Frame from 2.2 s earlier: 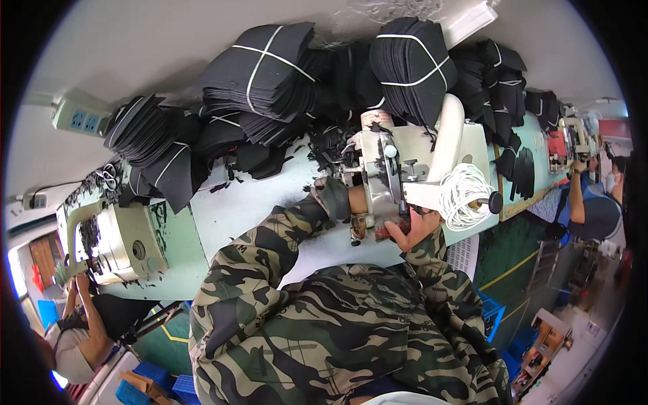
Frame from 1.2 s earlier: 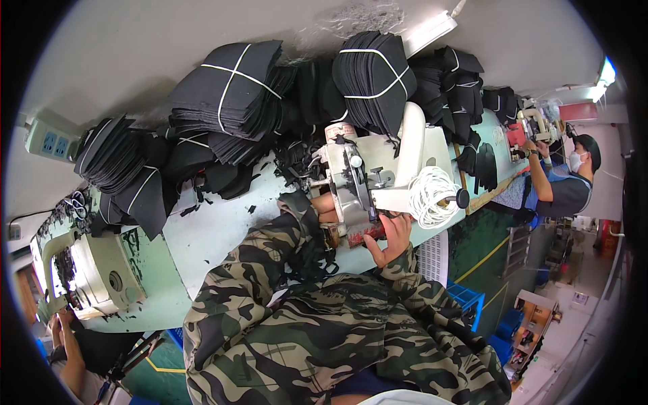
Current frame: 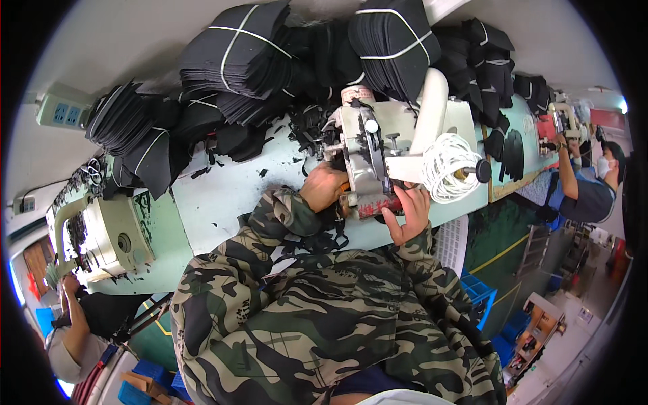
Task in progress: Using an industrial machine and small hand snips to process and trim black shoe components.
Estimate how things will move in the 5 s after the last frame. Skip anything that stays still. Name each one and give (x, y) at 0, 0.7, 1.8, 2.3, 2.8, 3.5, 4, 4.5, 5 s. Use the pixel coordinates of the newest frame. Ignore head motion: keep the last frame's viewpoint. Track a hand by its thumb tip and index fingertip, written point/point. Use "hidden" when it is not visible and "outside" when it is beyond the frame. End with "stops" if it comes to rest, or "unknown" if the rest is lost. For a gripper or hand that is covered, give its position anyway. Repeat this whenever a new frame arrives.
pile of black trimming scraps: (320, 237) (320, 237) (320, 237) (315, 217) (322, 241) hidden hidden hidden hidden
left hand: (342, 187)/(349, 183) (303, 194)/(305, 195) (361, 178)/(374, 170) (305, 228)/(302, 194) (321, 267)/(326, 254) (338, 249)/(338, 243) (335, 159)/(343, 158) (355, 161)/(363, 161) (280, 202)/(283, 200)
right hand: (387, 210)/(399, 188) (377, 218)/(386, 199) (394, 209)/(402, 197) (395, 207)/(402, 195) (389, 206)/(396, 191) (398, 203)/(402, 187) (384, 212)/(388, 197) (395, 226)/(403, 210) (424, 206)/(422, 205)

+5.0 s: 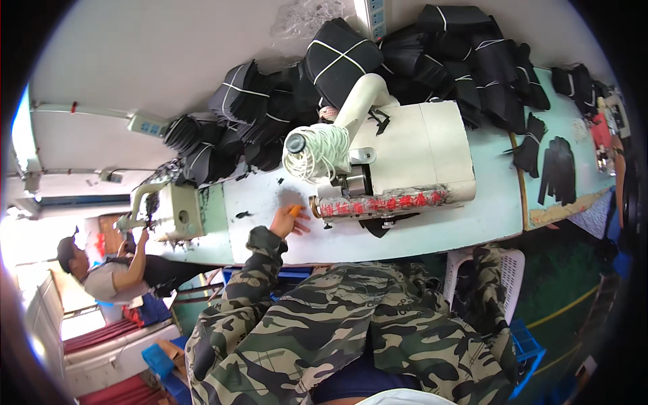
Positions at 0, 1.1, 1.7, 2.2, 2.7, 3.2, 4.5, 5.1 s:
bundle of black shoe pieces: (235, 89) (235, 89) (235, 89) (235, 89) (235, 89) (248, 98) (298, 211) (299, 210)
left hand: (298, 207)/(304, 207) (320, 153)/(324, 165) (321, 151)/(327, 155) (317, 157)/(314, 142) (252, 82)/(242, 68) (254, 101)/(234, 86) (294, 218)/(282, 220) (294, 217)/(288, 217)
right hand: (470, 238)/(469, 238) (394, 219)/(405, 215) (397, 213)/(404, 210) (403, 218)/(407, 216) (398, 215)/(402, 217) (488, 200)/(497, 187) (484, 182)/(487, 179) (408, 253)/(408, 236)

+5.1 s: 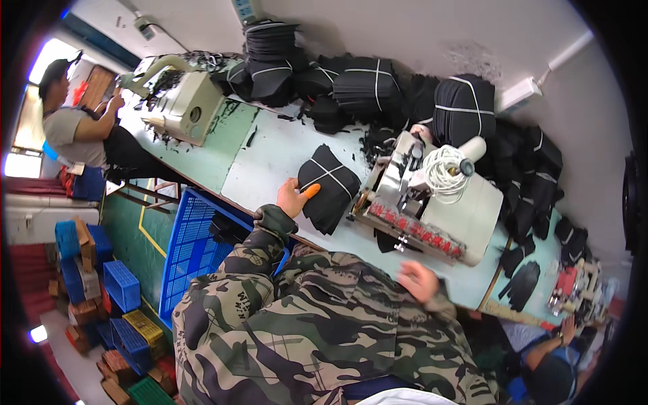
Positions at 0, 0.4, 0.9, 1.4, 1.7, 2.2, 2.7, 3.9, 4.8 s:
bundle of black shoe pieces: (328, 186) (316, 188) (315, 187) (323, 204) (323, 202) (313, 207) (318, 208) (318, 203) (327, 192)
tied bundle of black shoe pieces: (367, 86) (367, 86) (367, 86) (367, 86) (367, 86) (375, 91) (373, 58) (359, 72) (378, 84)
white elastic band: (324, 176) (312, 183) (298, 171) (286, 124) (283, 124) stops
white elastic band: (331, 174) (318, 178) (316, 176) (321, 191) (321, 189) (313, 194) (322, 198) (319, 191) (320, 169)
left hand: (316, 189)/(306, 185) (296, 209)/(302, 199) (281, 189)/(277, 190) (299, 139)/(295, 131) (303, 131)/(303, 120) (358, 105)/(363, 128) (339, 56)/(350, 59) (336, 76)/(334, 75) (306, 174)/(306, 169)
right hand: (398, 279)/(403, 265) (326, 194)/(344, 198) (337, 196)/(326, 189) (352, 214)/(333, 208) (352, 210)/(333, 205) (344, 214)/(329, 201) (343, 220)/(333, 205) (342, 214)/(330, 202) (355, 200)/(335, 192)

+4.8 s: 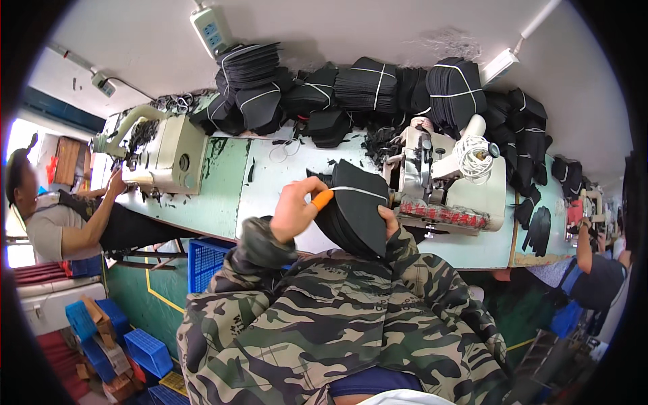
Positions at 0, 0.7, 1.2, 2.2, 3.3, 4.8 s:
bundle of black shoe pieces: (352, 208) (354, 216) (321, 205) (308, 194) (316, 192) (295, 211)
white elastic band: (349, 189) (296, 148) stops
left hand: (328, 197)/(325, 192) (293, 161)/(291, 162) (309, 209)/(281, 189) (312, 206)/(279, 169) (313, 194)/(278, 159) (302, 220)/(260, 194)
right hand: (377, 206)/(353, 205) (384, 216)/(363, 217) (341, 205)/(320, 205) (319, 201)/(330, 188) (340, 196)/(342, 188) (314, 211)/(315, 206)

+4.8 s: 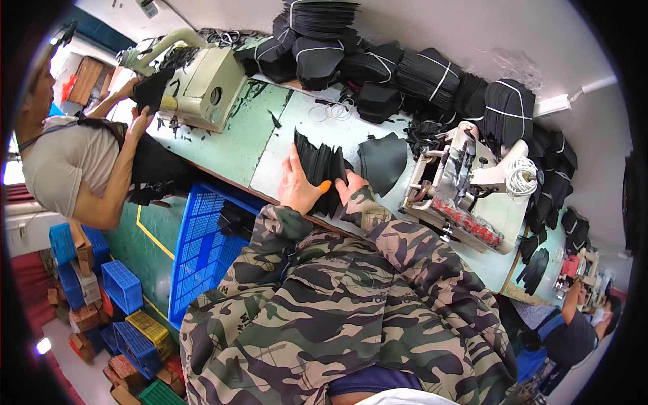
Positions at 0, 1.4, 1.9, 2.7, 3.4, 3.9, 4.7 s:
bundle of black shoe pieces: (321, 174) (301, 173) (297, 178) (312, 181) (312, 183) (294, 196) (294, 181)
left hand: (325, 185)/(290, 147) (317, 195)/(275, 168) (299, 195)/(264, 173) (323, 202)/(289, 175) (330, 199)/(284, 177) (294, 198)/(262, 184) (314, 199)/(274, 177)
right hand: (339, 179)/(341, 175) (319, 184)/(322, 181) (339, 180)/(336, 175) (323, 212)/(327, 177) (334, 204)/(327, 188) (359, 158)/(357, 156) (304, 192)/(312, 189)

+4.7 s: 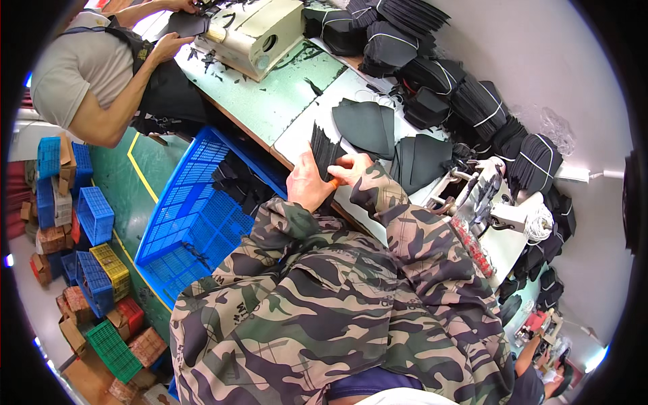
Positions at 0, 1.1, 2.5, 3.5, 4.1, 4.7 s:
bundle of black shoe pieces: (324, 155) (333, 168) (344, 171) (344, 157) (316, 164) (353, 163)
left hand: (338, 179)/(305, 143) (336, 181)/(313, 145) (340, 175)/(326, 150) (347, 175)/(334, 152) (303, 164)/(306, 148) (334, 167)/(345, 163)
right hand: (331, 169)/(337, 170) (348, 179)/(342, 172) (353, 187)/(360, 177) (345, 169)/(347, 166) (409, 169)/(408, 160) (338, 191)/(363, 164)

